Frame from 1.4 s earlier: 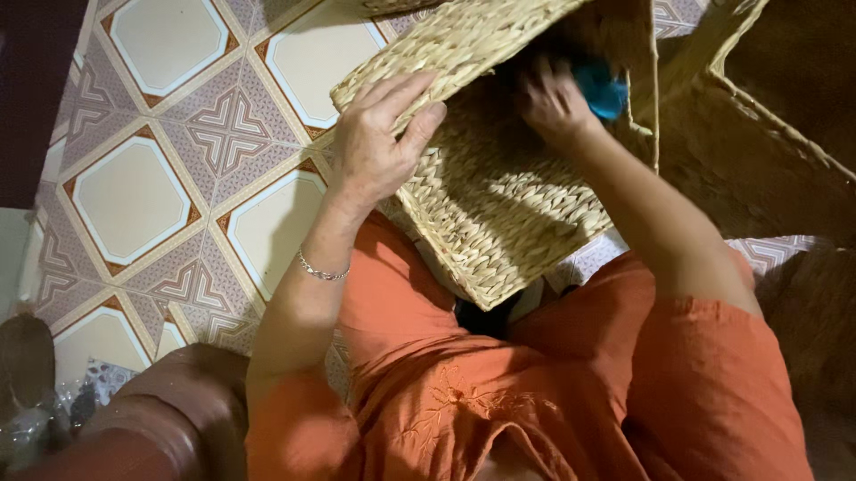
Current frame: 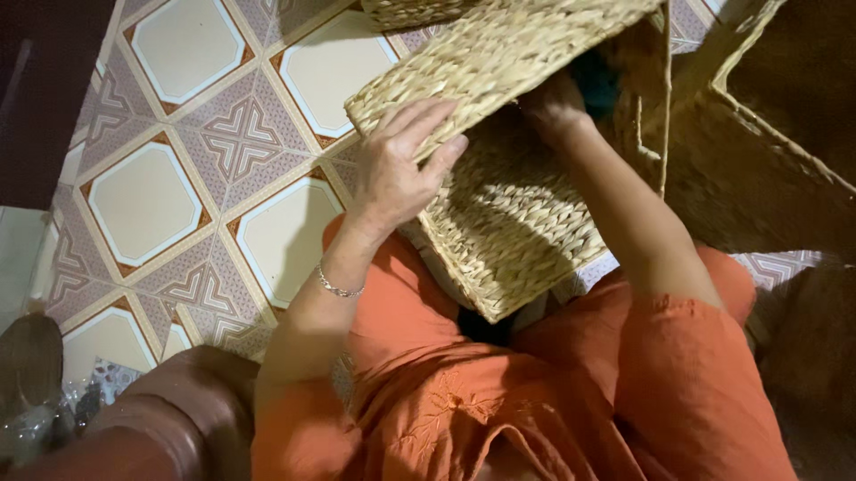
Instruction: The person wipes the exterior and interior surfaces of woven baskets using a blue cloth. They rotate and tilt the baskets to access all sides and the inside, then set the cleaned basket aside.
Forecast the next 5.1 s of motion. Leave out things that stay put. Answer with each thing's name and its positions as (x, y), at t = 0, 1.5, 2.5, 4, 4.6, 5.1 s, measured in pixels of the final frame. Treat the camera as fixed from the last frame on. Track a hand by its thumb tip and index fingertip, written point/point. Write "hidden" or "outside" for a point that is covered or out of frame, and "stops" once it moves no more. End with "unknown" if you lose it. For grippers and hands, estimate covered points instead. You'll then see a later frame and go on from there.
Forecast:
blue cloth: (595, 83) (633, 77) (596, 158) (429, 192) (450, 159) (461, 247)
woven rectangular basket: (515, 147) (511, 160) (517, 155) (536, 156) (537, 162) (525, 161)
left hand: (462, 139)/(452, 103) (453, 131)/(445, 103) (446, 127)/(445, 102) (432, 125)/(453, 99) (430, 127)/(455, 101) (426, 121)/(443, 97)
right hand: (528, 112)/(514, 81) (572, 130)/(564, 114) (545, 175)/(547, 164) (435, 125)/(428, 129) (461, 105)/(449, 104) (449, 232)/(440, 206)

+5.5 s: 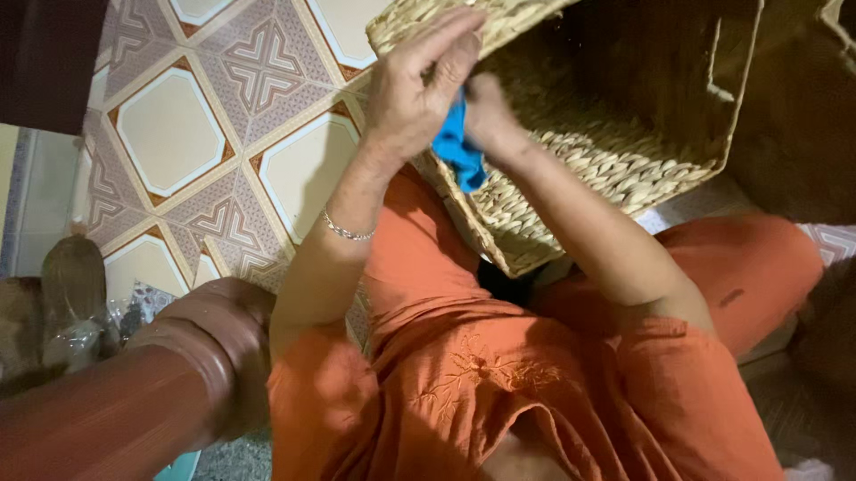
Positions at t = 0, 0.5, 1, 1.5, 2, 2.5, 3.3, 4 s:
blue cloth: (457, 144) (488, 203) (485, 192) (465, 177) (695, 66) (474, 129) (661, 104) (663, 149)
woven rectangular basket: (568, 107) (549, 116) (561, 117) (552, 110) (503, 76) (477, 58) (305, 140) (213, 249)
left hand: (474, 54)/(478, 20) (463, 46)/(461, 28) (487, 63)/(477, 40) (475, 48)/(463, 17) unknown
right hand: (442, 97)/(442, 105) (472, 173)/(466, 160) (468, 175)/(457, 153) (449, 149)/(439, 112) (690, 77)/(717, 28) (503, 179)/(472, 156) (652, 94)/(659, 59) (533, 124)/(530, 107)

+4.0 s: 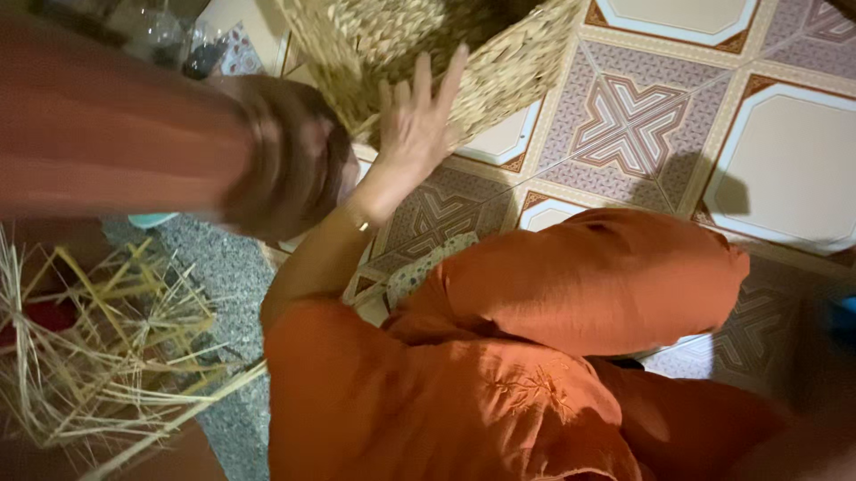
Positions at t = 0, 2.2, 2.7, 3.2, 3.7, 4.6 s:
blue cloth: (841, 325) outside outside outside outside outside
woven rectangular basket: (421, 53) outside stops
woven rectangular basket: hidden hidden outside outside outside (797, 127)
right hand: (748, 204)/(756, 187) outside outside outside outside outside

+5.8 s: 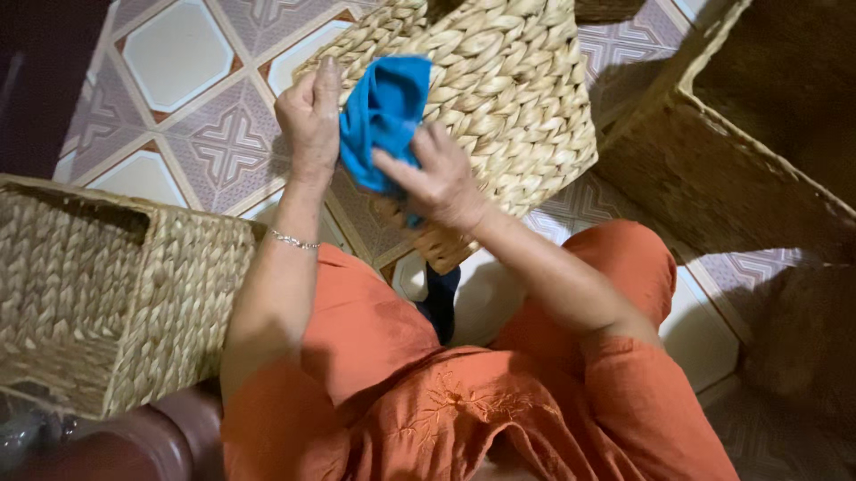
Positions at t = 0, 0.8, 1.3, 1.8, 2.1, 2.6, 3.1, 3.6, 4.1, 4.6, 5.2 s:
blue cloth: (381, 118) (355, 124) (525, 36) (507, 106) (501, 140) (549, 103) (609, 78) (568, 57) (549, 43) (425, 130) (540, 81)
woven rectangular basket: (461, 114) (455, 102) (434, 114) (446, 122) (440, 122) (425, 124) (457, 116) (451, 103) (455, 98) (483, 95) (460, 100)
left hand: (329, 62)/(334, 104) (289, 68)/(335, 96) (332, 68)/(327, 109) (315, 48)/(308, 88) (296, 39)/(299, 80) (294, 36)/(293, 67) (353, 57)/(339, 38) (388, 93)/(389, 87) (381, 88)/(388, 83) (346, 72)/(383, 62) (337, 72)/(334, 45)
right hand: (407, 162)/(388, 144) (388, 170)/(357, 150) (534, 60)/(533, 2) (519, 138)/(511, 110) (508, 177)/(498, 139) (551, 128)/(554, 96) (607, 89)/(632, 44) (562, 99)/(573, 39) (552, 70)/(551, 34) (449, 172)/(425, 146) (530, 108)/(532, 65)

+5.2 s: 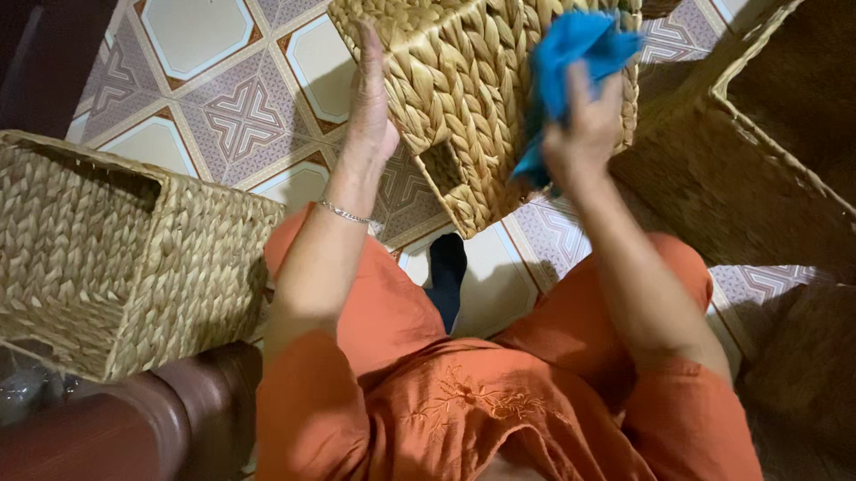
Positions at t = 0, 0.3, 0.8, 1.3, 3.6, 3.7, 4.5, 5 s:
blue cloth: (572, 73) (473, 133) (618, 48) (620, 49) (486, 181) (557, 108) (590, 105) (501, 166)
woven rectangular basket: (488, 87) (494, 83) (495, 91) (500, 87) (508, 93) (501, 94) (478, 91) (493, 83)
left hand: (365, 47)/(363, 20) (374, 40)/(403, 31) (415, 86)/(422, 67) (441, 86)/(398, 90) (357, 48)/(376, 27) (357, 41)/(376, 24) (335, 20)/(338, 3) (348, 14)/outside
right hand: (558, 102)/(566, 56) (490, 171)/(475, 153) (617, 73)/outside (634, 75)/(641, 10) (507, 194)/(489, 198) (560, 150)/(553, 131) (580, 142)/(585, 113) (513, 191)/(497, 169)

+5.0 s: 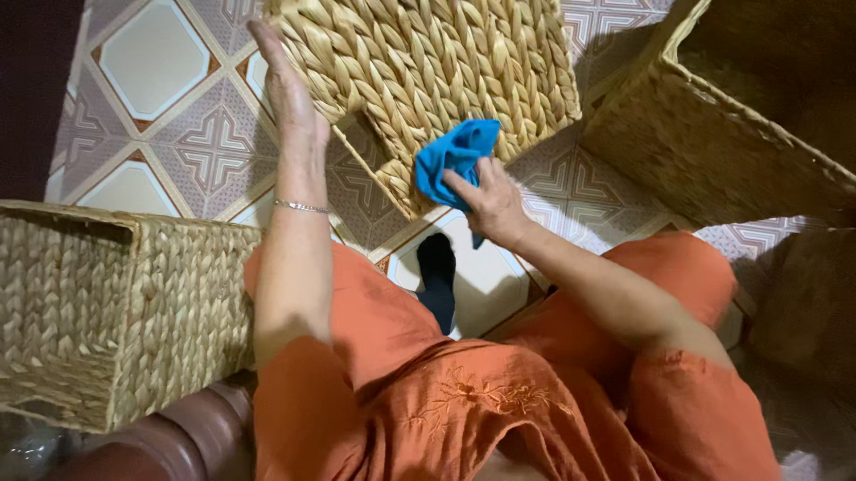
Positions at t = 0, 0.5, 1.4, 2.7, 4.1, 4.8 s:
blue cloth: (452, 160) (574, 24) (500, 18) (548, 65) (402, 120) (497, 27)
woven rectangular basket: (428, 80) (424, 75) (435, 77) (416, 93) (394, 68) (375, 82)
left hand: (260, 38)/(259, 20) (286, 56)/(294, 43) (309, 68)/(327, 92) (341, 92)/(326, 105) (330, 90)/(357, 92) (309, 146)/(347, 110)
right hand: (470, 184)/(448, 164) (568, 33)/outside (486, 47)/outside (548, 89)/(558, 43) (427, 150)/(404, 132) (506, 62)/(501, 16)

